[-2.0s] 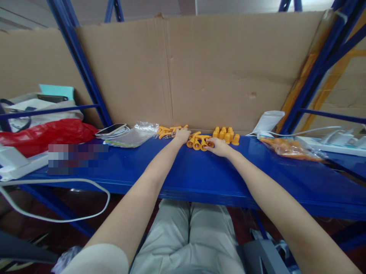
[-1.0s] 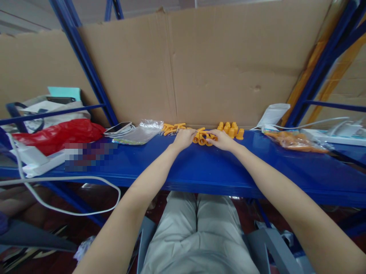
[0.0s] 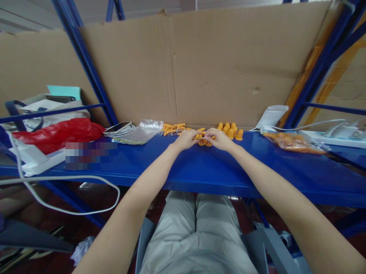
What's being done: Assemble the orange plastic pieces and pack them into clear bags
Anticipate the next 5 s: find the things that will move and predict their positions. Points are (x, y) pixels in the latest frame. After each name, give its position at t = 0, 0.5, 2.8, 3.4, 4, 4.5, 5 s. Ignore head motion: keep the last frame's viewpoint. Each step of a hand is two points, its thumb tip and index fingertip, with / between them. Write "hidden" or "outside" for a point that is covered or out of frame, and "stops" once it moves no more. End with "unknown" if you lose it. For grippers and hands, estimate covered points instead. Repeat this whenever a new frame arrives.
orange plastic socket cap: (240, 135) (240, 135) hidden (226, 133) (220, 135) (220, 135) (217, 132)
orange plastic stem: hidden (188, 132) (189, 127) (190, 129) (190, 131) (191, 132) (198, 133)
left hand: (197, 140)/(202, 134) (188, 134)/(191, 132) (191, 132)/(190, 120) (191, 135)/(192, 123) (191, 137)/(192, 125) (192, 137)/(193, 125) (194, 138)/(194, 127)

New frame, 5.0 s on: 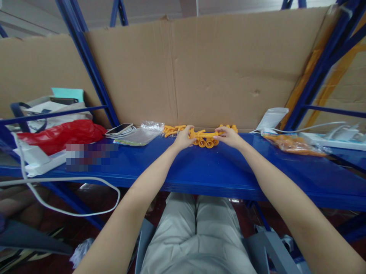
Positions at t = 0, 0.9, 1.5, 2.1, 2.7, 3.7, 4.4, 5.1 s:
right hand: (214, 137)/(212, 131) (215, 131)/(215, 135) (214, 129)/(217, 140) (215, 130)/(218, 139) (215, 132)/(214, 135) (211, 134)/(213, 136) (212, 134)/(214, 136) (213, 134)/(212, 133)

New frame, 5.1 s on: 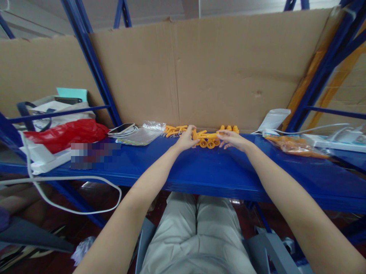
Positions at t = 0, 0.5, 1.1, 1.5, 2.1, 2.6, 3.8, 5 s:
left hand: (199, 140)/(196, 131) (199, 141)/(197, 130) (197, 140)/(195, 131) (197, 141)/(196, 131) (197, 140)/(196, 130) (194, 139)/(194, 129) (200, 130)/(211, 124) (205, 139)/(204, 137)
right hand: (214, 135)/(214, 134) (215, 132)/(215, 138) (214, 142)/(213, 132) (213, 140)/(213, 134) (211, 138)/(211, 137) (211, 146)/(211, 140) (209, 146)/(209, 140) (214, 140)/(214, 136)

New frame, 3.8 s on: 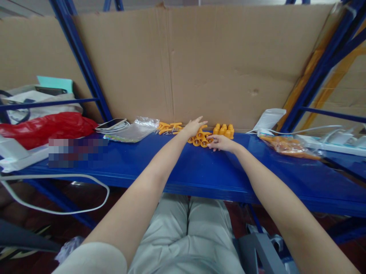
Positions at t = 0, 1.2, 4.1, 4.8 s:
clear plastic bag: (135, 132) (135, 132) (166, 140) (166, 138)
left hand: (195, 128)/(206, 122) (199, 138)/(199, 136) (192, 140)/(184, 135) (183, 143)/(180, 138)
right hand: (203, 145)/(204, 138) (209, 139)/(209, 135) (208, 145)/(207, 136) (205, 135)/(205, 126)

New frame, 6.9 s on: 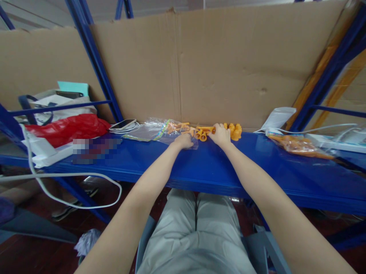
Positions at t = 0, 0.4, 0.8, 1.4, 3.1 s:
clear plastic bag: (174, 133) (175, 134) (175, 134) (175, 133) (174, 141)
left hand: (191, 144)/(192, 144) (194, 145)/(193, 141) (195, 145)/(195, 140) (198, 141)/(198, 138) (200, 132)/(200, 136)
right hand: (211, 132)/(212, 128) (212, 121)/(209, 116) (209, 124)/(206, 121) (210, 122)/(207, 122) (195, 150)/(192, 145)

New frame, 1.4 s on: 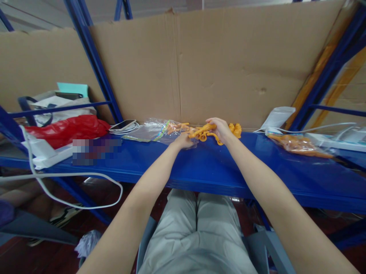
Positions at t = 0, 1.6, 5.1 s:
clear plastic bag: (174, 133) (173, 142) hidden
left hand: (198, 141)/(198, 139) (199, 132)/(199, 136) unknown
right hand: (210, 123)/(206, 122) (195, 150)/(192, 145) unknown

